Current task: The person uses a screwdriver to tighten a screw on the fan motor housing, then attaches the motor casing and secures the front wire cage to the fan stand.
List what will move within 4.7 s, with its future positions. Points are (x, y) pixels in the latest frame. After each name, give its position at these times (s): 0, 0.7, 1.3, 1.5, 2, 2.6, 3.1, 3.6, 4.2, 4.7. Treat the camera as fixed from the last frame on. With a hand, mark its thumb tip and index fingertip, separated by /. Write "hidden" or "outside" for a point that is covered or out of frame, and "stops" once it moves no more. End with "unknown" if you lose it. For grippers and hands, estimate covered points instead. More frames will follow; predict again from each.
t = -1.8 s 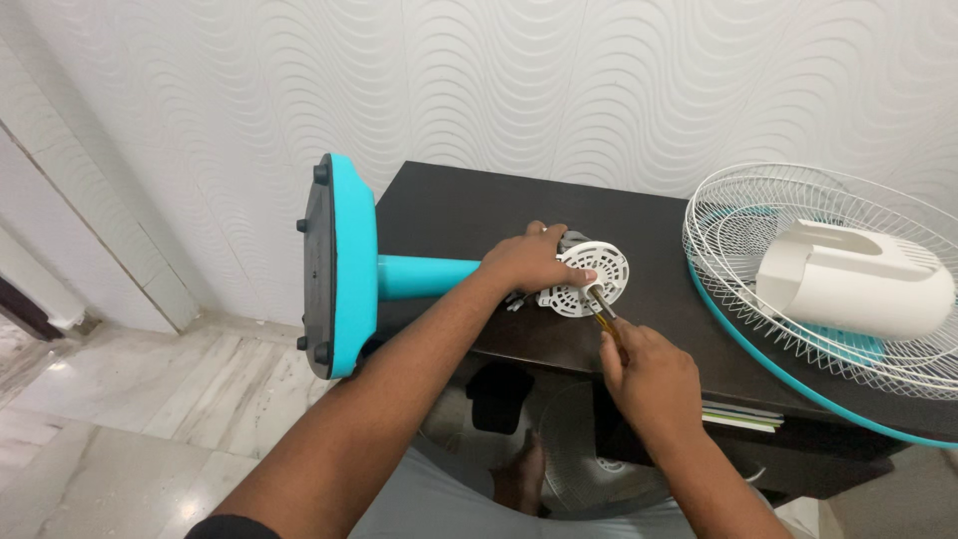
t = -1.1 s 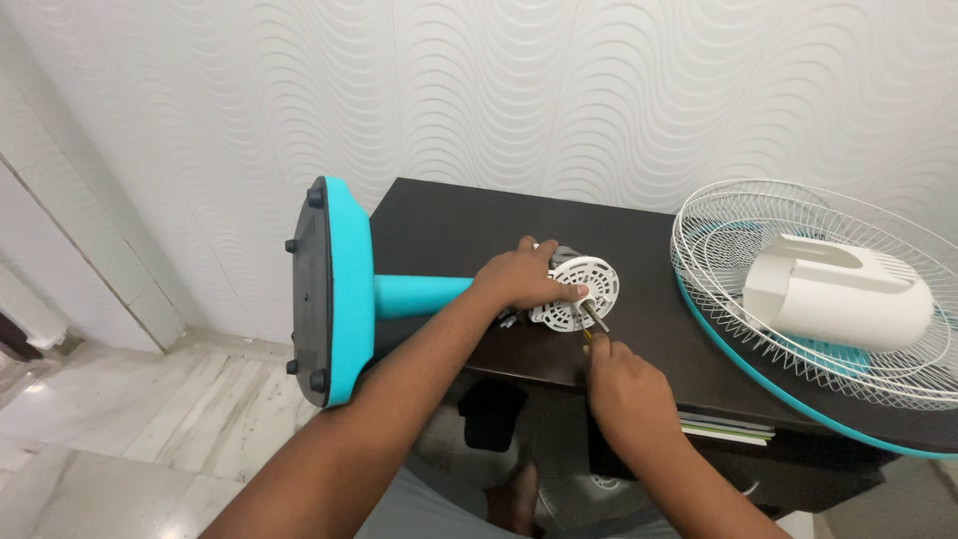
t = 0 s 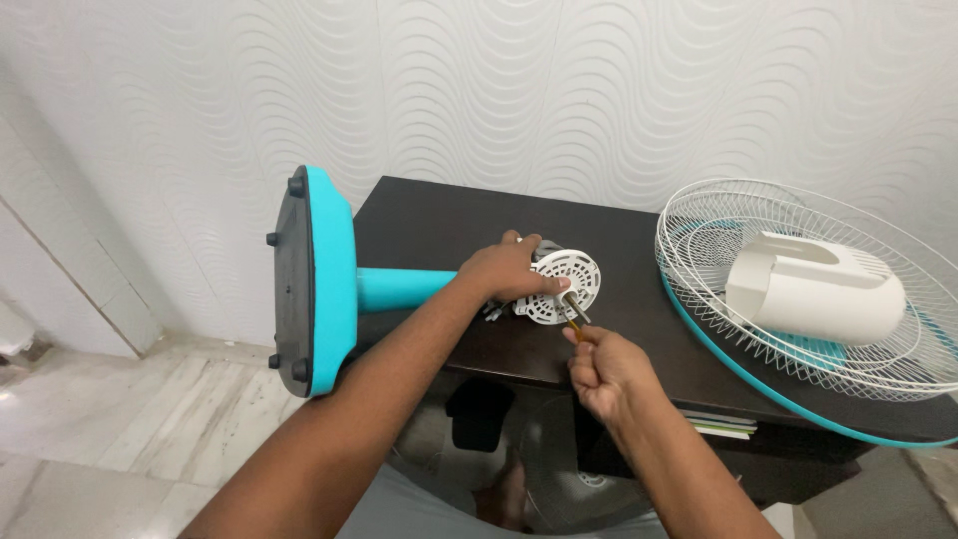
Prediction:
turquoise fan stand with motor: (401, 289) (395, 288) (396, 286) (396, 284) (391, 279) (386, 270) (391, 256) (416, 257) (379, 261) (379, 240)
yellow-handled screwdriver: (578, 331) (571, 331) (571, 329) (570, 327) (594, 317) (606, 276) (588, 289) (576, 296) (546, 302) (540, 301)
left hand: (565, 290)/(533, 235) (564, 290)/(533, 236) (563, 291)/(533, 235) (564, 291)/(533, 236) (561, 284)/(535, 229) (564, 276)/(539, 223) (563, 278)/(546, 218) (495, 301)/(482, 258) (319, 425)/(312, 413) (304, 504)/(304, 530)
right hand: (586, 326)/(569, 331) (568, 341)/(584, 353) (576, 326)/(572, 348) (579, 330)/(564, 348) (604, 327)/(585, 341) (596, 279)/(597, 289) (578, 286)/(578, 294) (568, 295)/(573, 325) (536, 307)/(545, 342) (530, 307)/(528, 328)

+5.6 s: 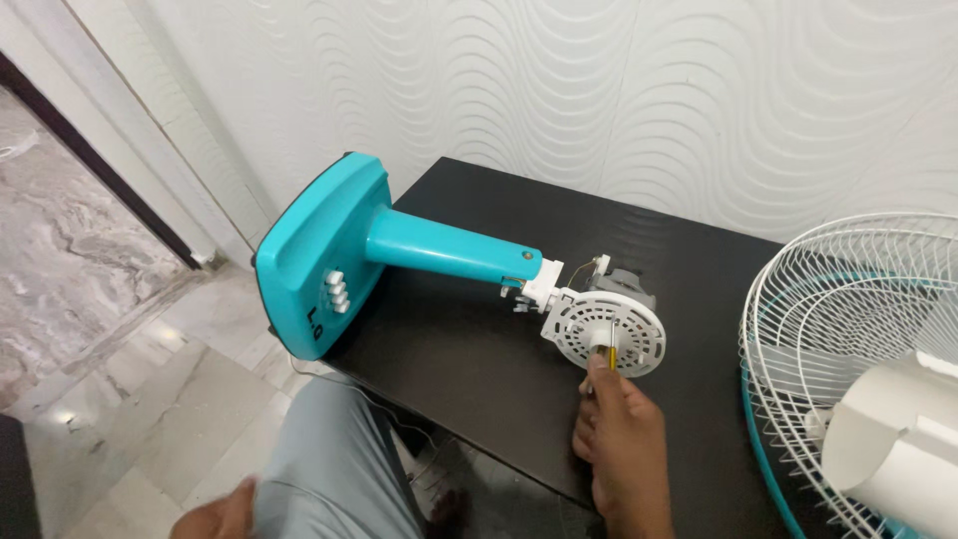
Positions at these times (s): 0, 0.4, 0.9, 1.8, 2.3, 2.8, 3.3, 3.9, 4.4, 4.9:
turquoise fan stand with motor: (442, 247) (442, 247) (418, 247) (438, 257) (436, 260) (438, 264) (427, 257) stops
yellow-handled screwdriver: (612, 355) (585, 387) (485, 463) (430, 465) (422, 472) (434, 450) (477, 493) (612, 452) (608, 444) (610, 441)
left hand: (309, 500)/(289, 533) (508, 316)/(488, 253) (589, 329)/(540, 282) (610, 333)/(569, 299) (610, 330)/(570, 294) (609, 332)/(569, 298) (606, 328)/(562, 300) (600, 328)/(542, 297) (581, 333)/(585, 254) (641, 361)/(628, 274)
right hand: (597, 363)/(586, 392) (638, 398)/(616, 385) (601, 420)/(619, 421) (608, 415)/(628, 412) (604, 408)/(624, 400) (604, 400)/(627, 379) (649, 426)/(655, 403) (680, 415)/(707, 384) (670, 409)/(710, 390) (667, 411)/(703, 393)

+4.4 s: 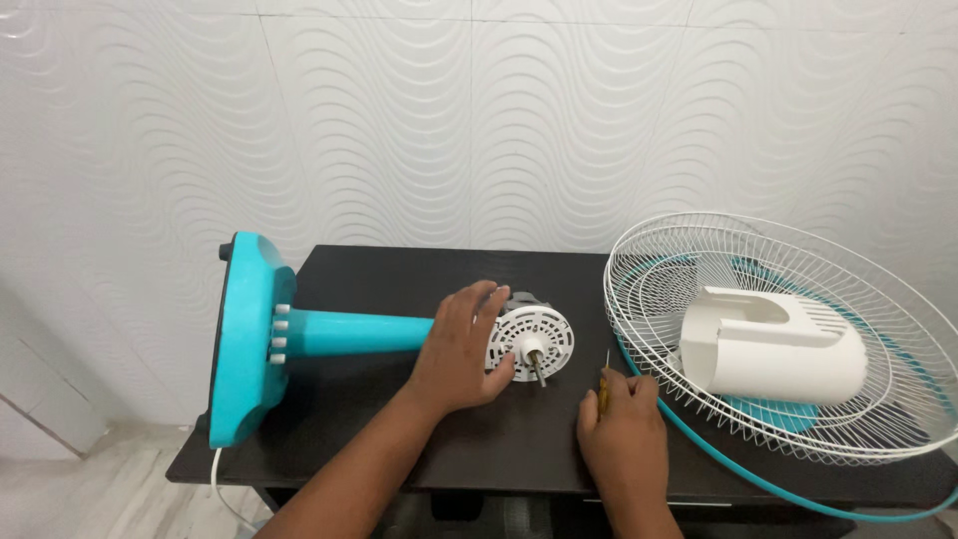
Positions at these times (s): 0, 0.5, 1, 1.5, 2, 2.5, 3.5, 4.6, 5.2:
turquoise fan stand with motor: (356, 332) (356, 332) (353, 344) (332, 384) (390, 395) (461, 326) (454, 307) (432, 373) (453, 330)
yellow-handled screwdriver: (605, 386) (603, 386) (627, 441) outside stops
white plastic motor casing: (772, 347) (772, 347) (772, 347) (772, 347) (792, 408) (797, 347) (574, 74) (574, 57) (646, 33)
left hand: (512, 356)/(501, 291) (562, 363)/(535, 298) (560, 350)/(533, 305) (535, 359)/(523, 344) (429, 169)/(449, 172) (356, 83)/(399, 82) (296, 96)/(335, 135) (501, 45)/outside (423, 150)/(289, 55)
right hand: (589, 396)/(609, 372) (588, 399)/(605, 376) (597, 400)/(602, 389) (768, 440)/(816, 358) (784, 448)/(843, 355) (795, 401)/(859, 306) outside/(700, 4) (664, 4)/outside outside

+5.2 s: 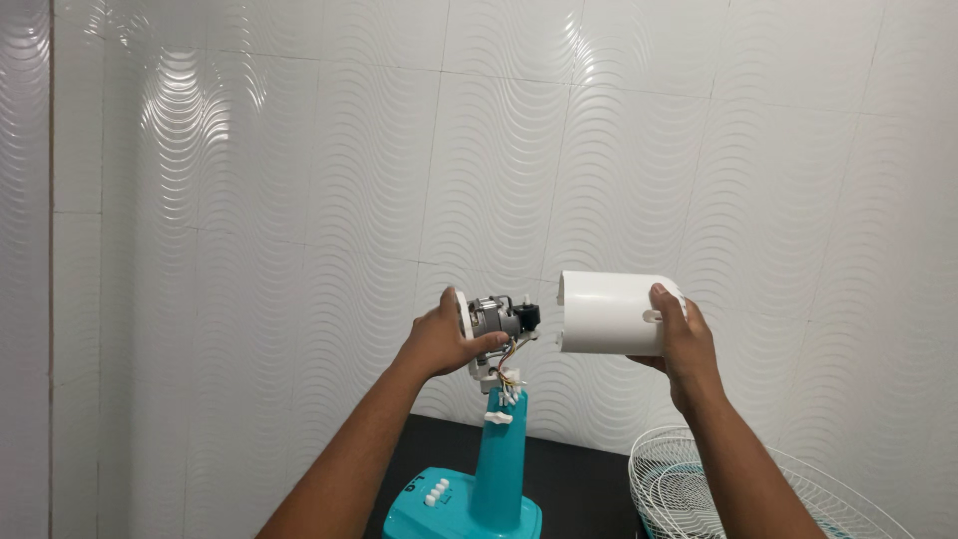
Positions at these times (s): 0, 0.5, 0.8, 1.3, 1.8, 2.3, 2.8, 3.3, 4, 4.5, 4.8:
white plastic motor casing: (618, 313) (603, 321) (593, 328) (540, 321) (578, 311) (596, 342) (593, 348) (584, 345) (568, 342) (556, 338) (539, 329)
left hand: (508, 343)/(447, 288) (499, 370)/(453, 285) (503, 375)/(453, 287) (503, 381)/(454, 287) (492, 383)/(491, 324) (512, 379)/(519, 375) (529, 374)/(522, 366) (522, 372)/(520, 367) (501, 368)/(502, 311) (488, 332)/(444, 294) (474, 284)/(467, 305)
right hand: (660, 290)/(659, 295) (648, 295)/(635, 310) (633, 287)/(626, 319) (559, 302)/(583, 302) (608, 286)/(613, 306) (633, 323)/(624, 325) (625, 328)/(623, 346) (612, 324)/(639, 343) (600, 324)/(619, 348) (586, 313)/(601, 336) (570, 300)/(569, 330)

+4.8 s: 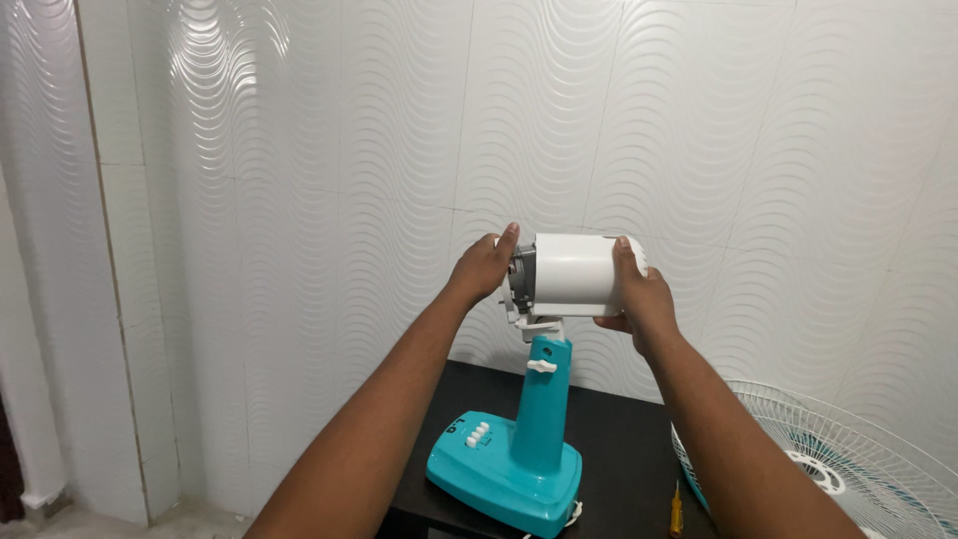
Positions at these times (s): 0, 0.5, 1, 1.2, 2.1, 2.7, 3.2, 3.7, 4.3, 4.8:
turquoise fan stand with motor: (542, 406) (542, 401) (543, 405) (547, 401) (543, 409) (576, 414) (582, 432) (576, 427) (563, 392) (558, 395)
white plastic motor casing: (585, 274) (558, 273) (557, 274) (563, 269) (557, 264) (572, 256) (581, 261) (583, 257) (581, 244) (568, 258)
left hand: (515, 227)/(506, 250) (520, 233)/(500, 236) (542, 265)/(502, 245) (554, 272)/(504, 237) (533, 259)/(500, 246) (555, 270)/(529, 262) (572, 292)/(551, 254) (557, 284)/(539, 260) (573, 283)/(539, 248) (547, 275)/(536, 262)
right hand: (621, 243)/(617, 275) (590, 238)/(597, 262) (584, 242)/(607, 258) (562, 257)/(615, 259) (543, 300)/(592, 291) (599, 301)/(606, 264) (569, 317)/(616, 260) (571, 320)/(619, 272) (577, 321)/(624, 268) (573, 365)/(599, 315)

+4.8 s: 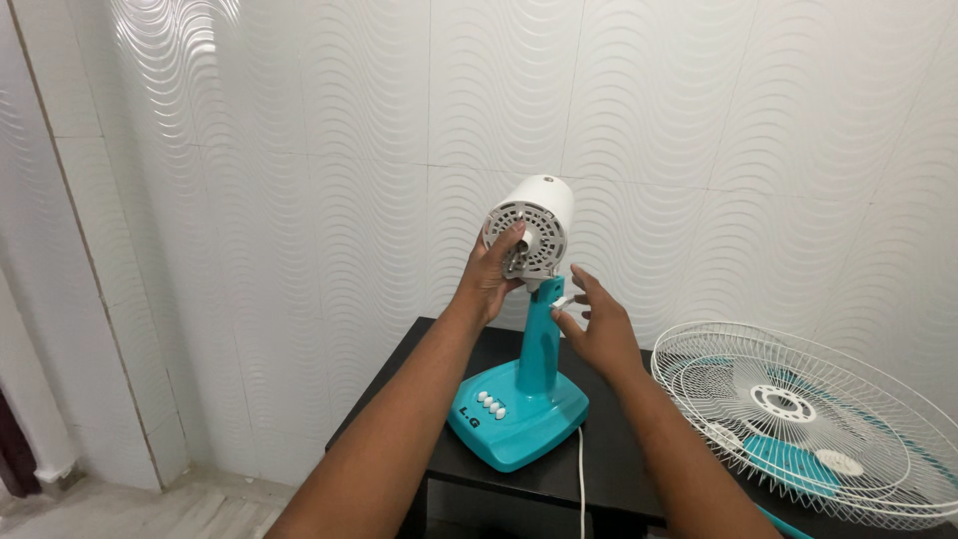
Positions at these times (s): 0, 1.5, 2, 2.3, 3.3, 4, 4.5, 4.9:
white plastic motor casing: (540, 205) (555, 200) (570, 208) (556, 202) (551, 199) (559, 201) (583, 212) (586, 220)
left hand: (519, 225)/(509, 212) (545, 223)/(516, 198) (537, 223)/(527, 203) (534, 225)/(515, 203) (544, 213)/(536, 186) (538, 214)/(543, 194) (533, 207)/(538, 197) (570, 264)/(516, 187)
right hand: (552, 314)/(576, 262) (529, 293)/(550, 285) (531, 299)/(557, 285) (557, 300)/(619, 242) (560, 240)/(579, 194) (562, 260)/(599, 205) (602, 230)/(621, 201) (591, 233)/(641, 208)

